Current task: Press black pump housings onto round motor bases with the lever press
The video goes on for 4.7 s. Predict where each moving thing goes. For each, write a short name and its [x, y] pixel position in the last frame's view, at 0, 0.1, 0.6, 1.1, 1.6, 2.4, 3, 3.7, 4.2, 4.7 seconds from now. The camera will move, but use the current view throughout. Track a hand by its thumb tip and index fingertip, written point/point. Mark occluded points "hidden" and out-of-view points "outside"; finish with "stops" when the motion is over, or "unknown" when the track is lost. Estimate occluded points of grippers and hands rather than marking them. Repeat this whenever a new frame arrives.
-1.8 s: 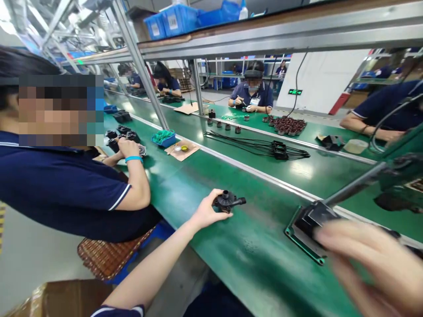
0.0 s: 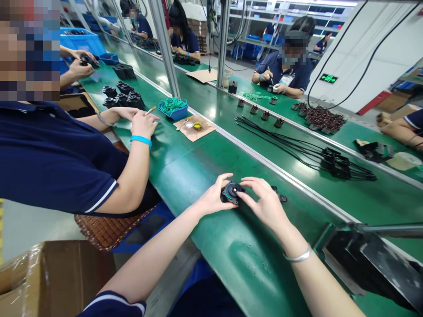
round motor base with green seal: [229, 195] [229, 194] [233, 197] [239, 229] [240, 231] [241, 230] [236, 231] stops
black impeller rotor: [235, 189] [235, 190] [259, 181] [280, 244] [276, 254] [269, 275] [247, 222] [243, 227] stops
left hand: [237, 207]/[232, 176] [236, 206]/[232, 175] [239, 214]/[237, 181] [231, 247]/[234, 220] [230, 240]/[237, 238] [230, 241]/[239, 237] [244, 247]/[236, 203] [244, 249]/[236, 202] [245, 248]/[237, 202] [233, 230]/[239, 219]
right hand: [242, 193]/[242, 185] [233, 197]/[232, 187] [256, 189]/[254, 176] [278, 252]/[267, 227] [272, 231]/[250, 220] [263, 279]/[242, 243] [246, 232]/[245, 217] [245, 242]/[241, 218] [244, 241]/[242, 212] [249, 235]/[243, 223]

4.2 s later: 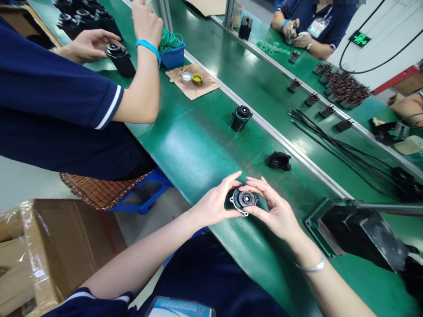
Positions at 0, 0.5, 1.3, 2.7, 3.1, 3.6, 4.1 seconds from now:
round motor base with green seal: [243, 201] [241, 201] [241, 201] [209, 136] [210, 138] stops
black impeller rotor: [247, 198] [244, 199] [243, 197] [212, 132] [213, 136] stops
small wooden brush: hidden hidden hidden hidden [193, 61] [196, 63] [208, 78]
left hand: [246, 216]/[242, 172] [237, 199]/[243, 189] [235, 199]/[241, 190] [210, 147]/[208, 123] [213, 150]/[210, 125] stops
right hand: [246, 209]/[246, 183] [253, 205]/[247, 193] [253, 200]/[244, 190] [159, 74]/[165, 69] [189, 41]/[197, 49] [194, 41]/[201, 50] [216, 58]/[213, 71]

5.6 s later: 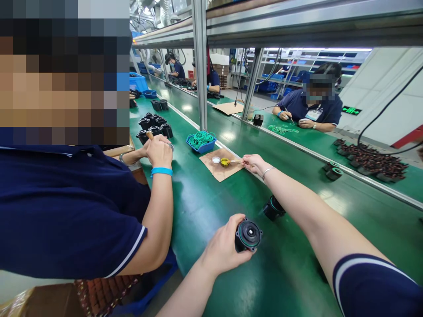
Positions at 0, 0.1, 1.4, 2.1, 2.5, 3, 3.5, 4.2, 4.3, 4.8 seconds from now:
round motor base with green seal: [247, 236] [247, 236] [255, 251] [253, 249] [253, 251] [253, 251] [250, 249] [250, 254] stops
black impeller rotor: [250, 232] [250, 233] [259, 247] [257, 247] [255, 248] stops
small wooden brush: hidden [236, 161] [246, 220] [239, 224] [240, 227] [259, 219] [276, 243] [219, 175] [217, 172] [220, 176]
round motor base with green seal: hidden hidden hidden hidden hidden [264, 194] [264, 194] [264, 194] [264, 194] [269, 208]
left hand: [251, 251]/[245, 219] [251, 251]/[246, 219] [259, 275]/[253, 225] [257, 273]/[254, 233] [257, 273]/[253, 232] [257, 275]/[252, 219] [257, 273]/[251, 219] [254, 284]/[256, 239] [255, 284]/[256, 239] [253, 278]/[256, 239]

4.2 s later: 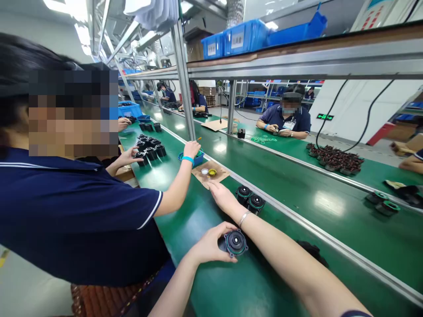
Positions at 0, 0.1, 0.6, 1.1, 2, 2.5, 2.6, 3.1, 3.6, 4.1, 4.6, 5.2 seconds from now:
round motor base with green seal: [233, 244] [233, 244] [235, 243] [233, 241] outside outside outside outside hidden hidden outside outside
black pump housing: [311, 252] [311, 252] hidden hidden [314, 258] outside outside hidden hidden hidden hidden outside
black impeller rotor: [235, 240] [235, 240] [236, 239] [235, 236] outside outside outside outside outside outside outside hidden
round motor base with green seal: [256, 204] [256, 204] [256, 204] [269, 236] [300, 280] stops
round motor base with green seal: [243, 195] [243, 195] [248, 205] [254, 218] [277, 259] stops
left hand: [237, 266]/[238, 231] [237, 266]/[238, 232] [236, 263]/[238, 231] [238, 262]/[237, 230] outside outside outside unknown
right hand: [209, 190]/[204, 185] [206, 192]/[203, 185] [219, 194]/[221, 183] [248, 221]/[251, 209] [346, 282]/[344, 269] unknown

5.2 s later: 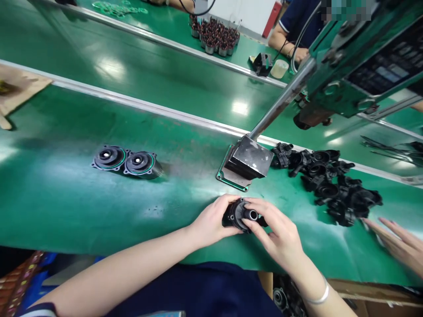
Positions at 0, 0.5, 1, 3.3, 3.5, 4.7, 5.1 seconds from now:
round motor base with green seal: [231, 216] [232, 216] hidden [265, 177] [273, 219] [275, 115] hidden
black pump housing: [245, 215] [246, 214] [245, 215] [281, 170] [309, 234] [285, 105] hidden
black pump housing: hidden hidden hidden hidden hidden [367, 218] [336, 217]

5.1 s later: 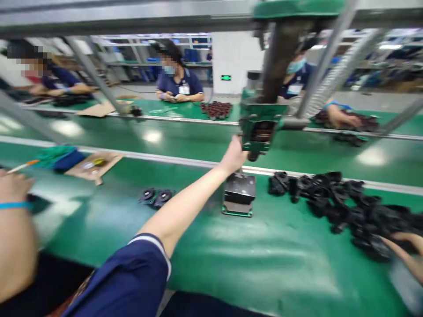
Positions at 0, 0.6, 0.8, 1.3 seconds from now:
round motor base with green seal: [163, 198] [164, 201] [188, 219] [234, 232]
black pump housing: [351, 242] [292, 241] [272, 240] [266, 227]
left hand: [249, 152]/[246, 144] [167, 213]/[176, 187] [193, 229]/[201, 200] [236, 248]/[234, 216]

